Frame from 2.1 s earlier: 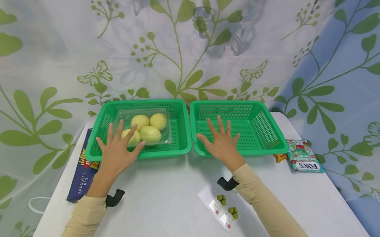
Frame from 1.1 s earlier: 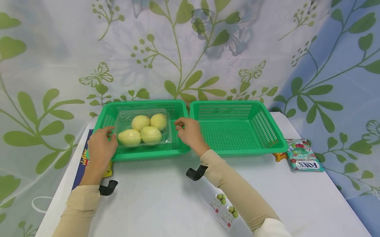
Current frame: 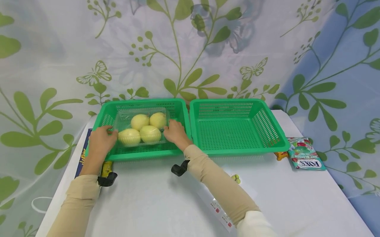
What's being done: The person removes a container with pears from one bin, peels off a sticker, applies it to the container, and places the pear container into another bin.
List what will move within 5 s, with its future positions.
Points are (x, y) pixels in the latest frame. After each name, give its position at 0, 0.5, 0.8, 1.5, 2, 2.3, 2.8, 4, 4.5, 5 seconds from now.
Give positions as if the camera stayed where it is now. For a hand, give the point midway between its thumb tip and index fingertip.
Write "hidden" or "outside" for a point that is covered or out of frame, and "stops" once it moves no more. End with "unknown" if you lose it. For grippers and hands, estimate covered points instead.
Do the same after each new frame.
right hand: (169, 123) (168, 123) (169, 123) (168, 123) (169, 122) (169, 122) (168, 121) (175, 115) (176, 121) (177, 119)

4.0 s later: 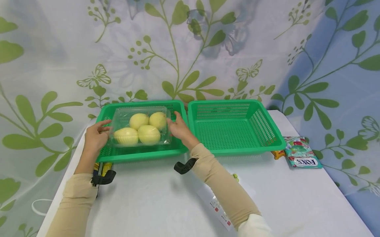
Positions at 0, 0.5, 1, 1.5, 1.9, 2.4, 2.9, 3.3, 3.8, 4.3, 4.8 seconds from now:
right hand: (173, 116) (174, 122) (176, 120) (177, 119) (178, 119) (178, 117) (177, 116) (177, 116) (179, 115) stops

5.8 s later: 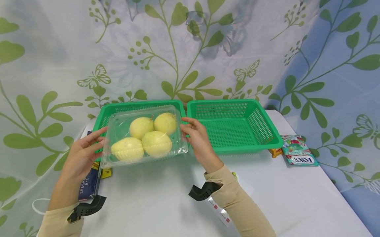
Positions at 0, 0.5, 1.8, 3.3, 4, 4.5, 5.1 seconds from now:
clear plastic container of pears: (144, 134) (146, 138) (149, 155) (156, 174) (159, 188) stops
left hand: (108, 135) (108, 137) (109, 154) (115, 172) (119, 185) (124, 188) (126, 186)
right hand: (183, 121) (186, 125) (192, 137) (198, 154) (196, 168) (193, 176) (194, 174)

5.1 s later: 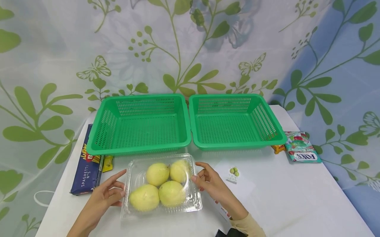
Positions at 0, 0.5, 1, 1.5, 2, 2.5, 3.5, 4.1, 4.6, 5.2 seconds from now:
clear plastic container of pears: (161, 185) (163, 177) stops
left hand: (128, 181) (130, 173) stops
right hand: (196, 170) (196, 161) (196, 161) (206, 161) (233, 157) (235, 157) (231, 172) stops

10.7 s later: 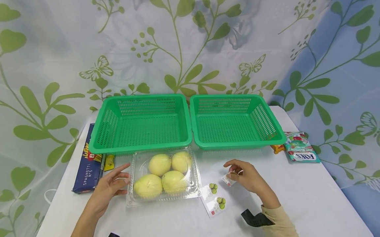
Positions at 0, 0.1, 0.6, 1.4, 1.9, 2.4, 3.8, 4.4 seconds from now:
pear label sticker: (230, 177) (229, 177) (223, 172) (190, 166) (175, 171) (167, 174) (164, 169) (164, 169)
left hand: (131, 172) (131, 172) (129, 172) (133, 170) (155, 175) (164, 175) (163, 165) (162, 164)
right hand: (229, 172) (229, 171) (224, 166) (192, 160) (174, 161) (167, 164) (170, 162) (170, 162)

